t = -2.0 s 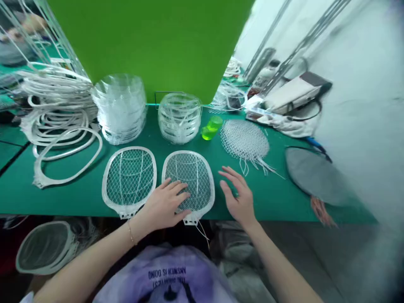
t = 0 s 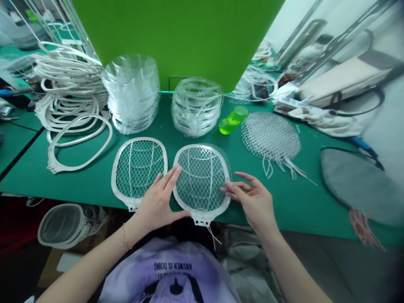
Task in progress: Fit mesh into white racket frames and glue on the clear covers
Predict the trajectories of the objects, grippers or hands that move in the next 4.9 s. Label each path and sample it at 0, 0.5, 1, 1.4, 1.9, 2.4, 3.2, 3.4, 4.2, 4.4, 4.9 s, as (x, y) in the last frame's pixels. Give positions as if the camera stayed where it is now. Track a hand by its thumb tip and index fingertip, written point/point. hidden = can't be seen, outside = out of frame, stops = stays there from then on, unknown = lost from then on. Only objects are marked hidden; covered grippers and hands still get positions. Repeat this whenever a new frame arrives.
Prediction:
left hand: (190, 211)/(182, 167) (191, 213)/(187, 182) (194, 226)/(204, 196) (207, 213)/(206, 198) (202, 217)/(208, 194) (202, 214)/(209, 195) (205, 217)/(210, 194) (203, 216)/(209, 194) (202, 220)/(209, 191) (135, 225)/(151, 189) (138, 208)/(154, 193)
right hand: (228, 181)/(235, 175) (233, 181)/(239, 175) (224, 218)/(226, 216) (216, 235)/(210, 230) (206, 236)/(198, 235) (203, 239)/(194, 236) (205, 228)/(203, 243) (204, 225)/(200, 239) (219, 235)/(207, 240) (230, 264)/(223, 266) (159, 218)/(154, 207)

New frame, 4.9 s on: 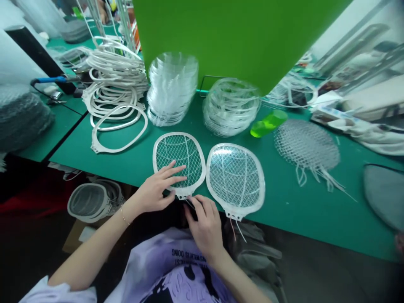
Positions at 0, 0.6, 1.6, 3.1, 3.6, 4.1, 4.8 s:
white racket frame with mesh: (235, 179) (235, 179) (235, 179) (235, 179) (238, 180) (239, 181) (244, 182)
white racket frame with mesh: (179, 163) (178, 164) (179, 163) (247, 181) (240, 177) (241, 178) (244, 180)
fine grey mesh with red wire: (235, 177) (235, 177) (235, 177) (235, 177) (239, 178) (241, 177) (244, 178)
left hand: (173, 193)/(189, 182) (175, 198)/(184, 198) (174, 197)/(184, 197) (223, 173)/(213, 165) (214, 170)/(212, 166) (228, 175)/(231, 158) (244, 195)/(238, 167)
right hand: (191, 206)/(187, 195) (188, 208)/(181, 203) (184, 206)/(185, 212) (286, 180)/(275, 172) (271, 176)/(264, 166) (267, 177)/(264, 169) (254, 156)/(268, 136)

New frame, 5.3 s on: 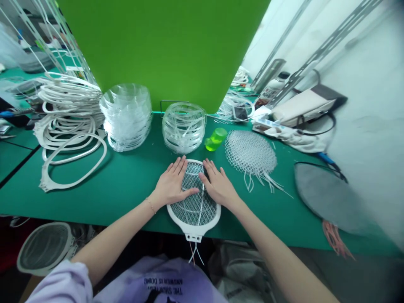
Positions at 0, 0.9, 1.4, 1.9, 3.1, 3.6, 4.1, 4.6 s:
left hand: (199, 189)/(189, 160) (196, 183)/(192, 160) (184, 207)/(188, 187) (179, 204)/(185, 184) (178, 191)/(177, 169) (181, 184)/(170, 161) (185, 185)/(182, 159) (191, 205)/(193, 182)
right hand: (199, 172)/(202, 161) (200, 178)/(209, 162) (182, 189)/(192, 168) (169, 202)/(181, 181) (190, 182)/(203, 164) (181, 173)/(192, 166) (185, 168)/(178, 157) (213, 137)/(219, 136)

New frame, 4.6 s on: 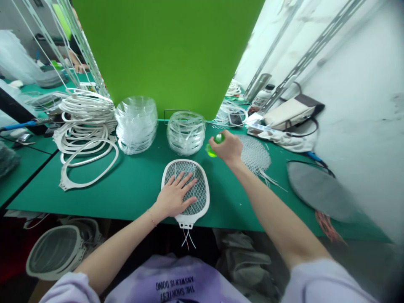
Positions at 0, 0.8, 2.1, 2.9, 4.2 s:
white racket frame with mesh: (185, 193) (185, 193) (185, 193) (184, 198) (114, 203)
white racket frame with mesh: (185, 191) (185, 191) (185, 191) (184, 197) (114, 202)
fine grey mesh with red wire: (185, 189) (185, 189) hidden (183, 195) (111, 200)
green glue bottle: (215, 146) (204, 160) (160, 183) (221, 144) (221, 144)
left hand: (198, 199)/(198, 180) (204, 229)/(200, 187) (207, 224)/(208, 197) (162, 195)/(162, 192) (97, 222)/(107, 215)
right hand: (214, 140)/(219, 139) (198, 154)/(203, 152) (157, 176)/(160, 172) (203, 176)/(206, 179) (111, 242)/(124, 260)

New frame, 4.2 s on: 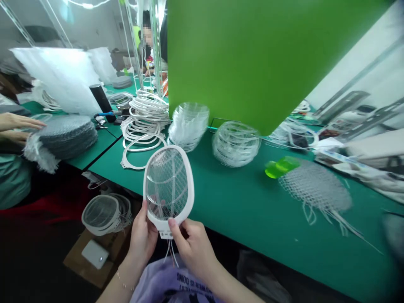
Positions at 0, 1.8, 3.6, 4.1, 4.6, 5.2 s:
white racket frame: (144, 151) (217, 202) (241, 210) stops
white racket frame: hidden (143, 139) (178, 189) (186, 183) stops
silver diamond mesh with white wire: hidden hidden (324, 182) (319, 179) (254, 204) (191, 180)
silver diamond mesh with white wire: hidden hidden hidden hidden (337, 178) (316, 181)
left hand: (150, 200)/(157, 197) (151, 143)/(151, 137) (215, 144)/(210, 140) (204, 172)/(198, 164) (245, 200)/(232, 195) (183, 191)/(174, 180)
right hand: (170, 220)/(173, 240) (213, 229)/(209, 212) (272, 164)/(297, 156) (325, 186)/(323, 189) (278, 208)/(280, 207) (342, 178)/(343, 182)

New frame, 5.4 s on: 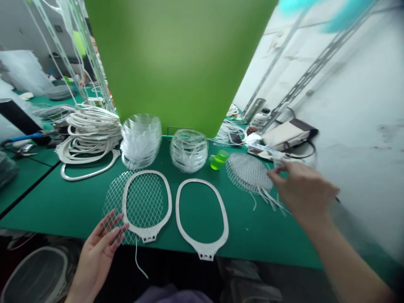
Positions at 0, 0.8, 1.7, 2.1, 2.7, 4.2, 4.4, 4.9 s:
silver diamond mesh with white wire: (131, 207) (146, 199) (134, 207) stops
silver diamond mesh with white wire: (268, 160) (217, 209) (217, 209) (221, 207) (215, 208) (199, 212) stops
left hand: (120, 226)/(114, 211) (121, 223)/(97, 205) (139, 244)/(138, 214) (192, 266)/(196, 252) (203, 211)/(192, 187) (195, 250)/(190, 222) (200, 242)/(188, 204) (130, 142)/(134, 134)
right hand: (277, 168)/(279, 168) (159, 201)/(161, 205) (215, 194)/(222, 198) (236, 203)/(239, 206) (236, 203)/(240, 200) (221, 218)/(220, 214) (213, 195)/(212, 189) (201, 156)/(197, 158)

